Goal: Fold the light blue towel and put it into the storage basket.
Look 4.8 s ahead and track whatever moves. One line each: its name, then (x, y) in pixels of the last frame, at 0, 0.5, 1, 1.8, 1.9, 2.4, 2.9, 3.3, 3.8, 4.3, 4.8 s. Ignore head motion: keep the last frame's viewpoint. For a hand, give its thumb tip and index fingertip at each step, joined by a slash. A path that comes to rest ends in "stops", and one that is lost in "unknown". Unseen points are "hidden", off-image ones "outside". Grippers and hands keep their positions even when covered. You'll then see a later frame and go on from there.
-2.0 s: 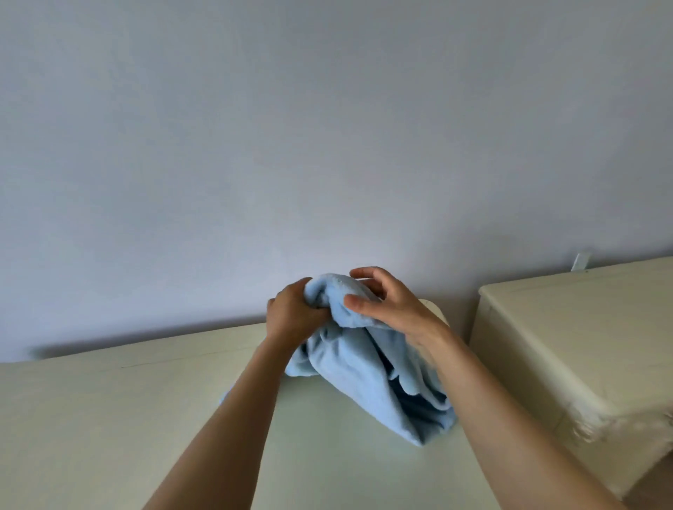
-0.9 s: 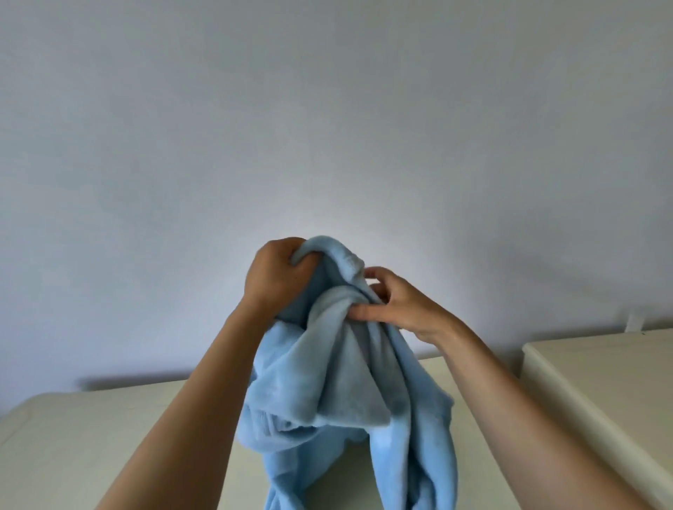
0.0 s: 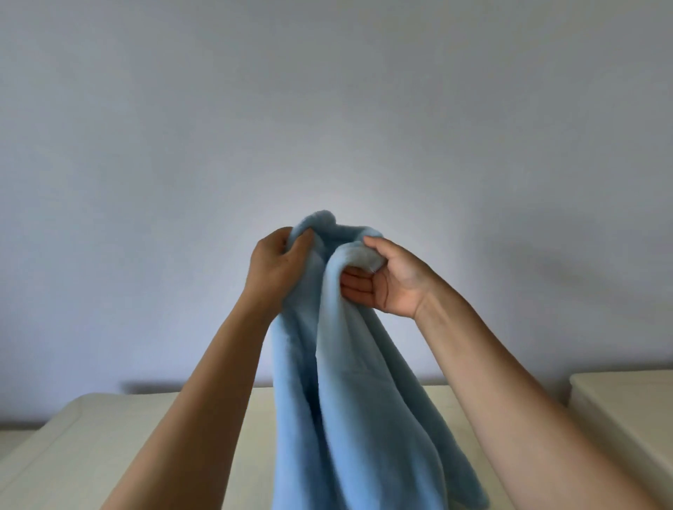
light blue towel with cartoon dog: (357, 379) (288, 365) (242, 374) (303, 333) (316, 330) (358, 328) (347, 303) (325, 329) (310, 331) (337, 318) (321, 328)
left hand: (308, 227)/(314, 245) (274, 239)/(276, 218) (179, 320)/(197, 309) (294, 367)/(292, 310) (304, 353)/(306, 320) (339, 348)/(346, 335) (263, 252)/(247, 282) (285, 208)/(291, 232) (285, 240)/(292, 231) (257, 203)/(305, 243) (301, 254)/(299, 250)
right hand: (362, 237)/(342, 256) (261, 236)/(303, 169) (218, 216)/(248, 220) (280, 163)/(313, 177) (288, 165)/(319, 179) (331, 184)/(358, 191) (367, 187)/(392, 199) (329, 207)/(331, 217) (320, 223)/(336, 214) (338, 233)/(345, 242) (319, 263)/(358, 201)

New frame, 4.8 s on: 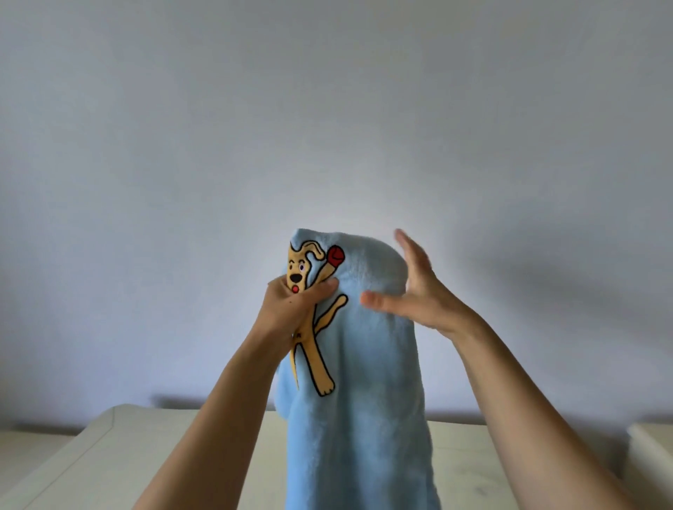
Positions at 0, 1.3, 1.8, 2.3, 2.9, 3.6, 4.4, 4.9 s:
light blue towel with cartoon dog: (355, 363) (303, 314) (299, 320) (116, 373) outside hidden hidden hidden
left hand: (336, 284)/(335, 280) (251, 287)/(243, 298) (274, 315)/(286, 342) (95, 370)/(122, 364) outside unknown
right hand: (356, 296)/(395, 231) (344, 310)/(369, 321) unknown

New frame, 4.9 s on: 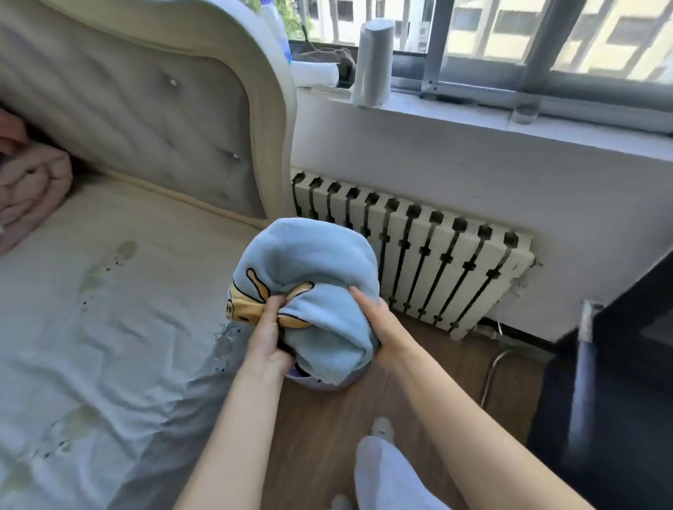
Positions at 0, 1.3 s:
right hand: (345, 288)/(339, 286) (331, 297)/(330, 297)

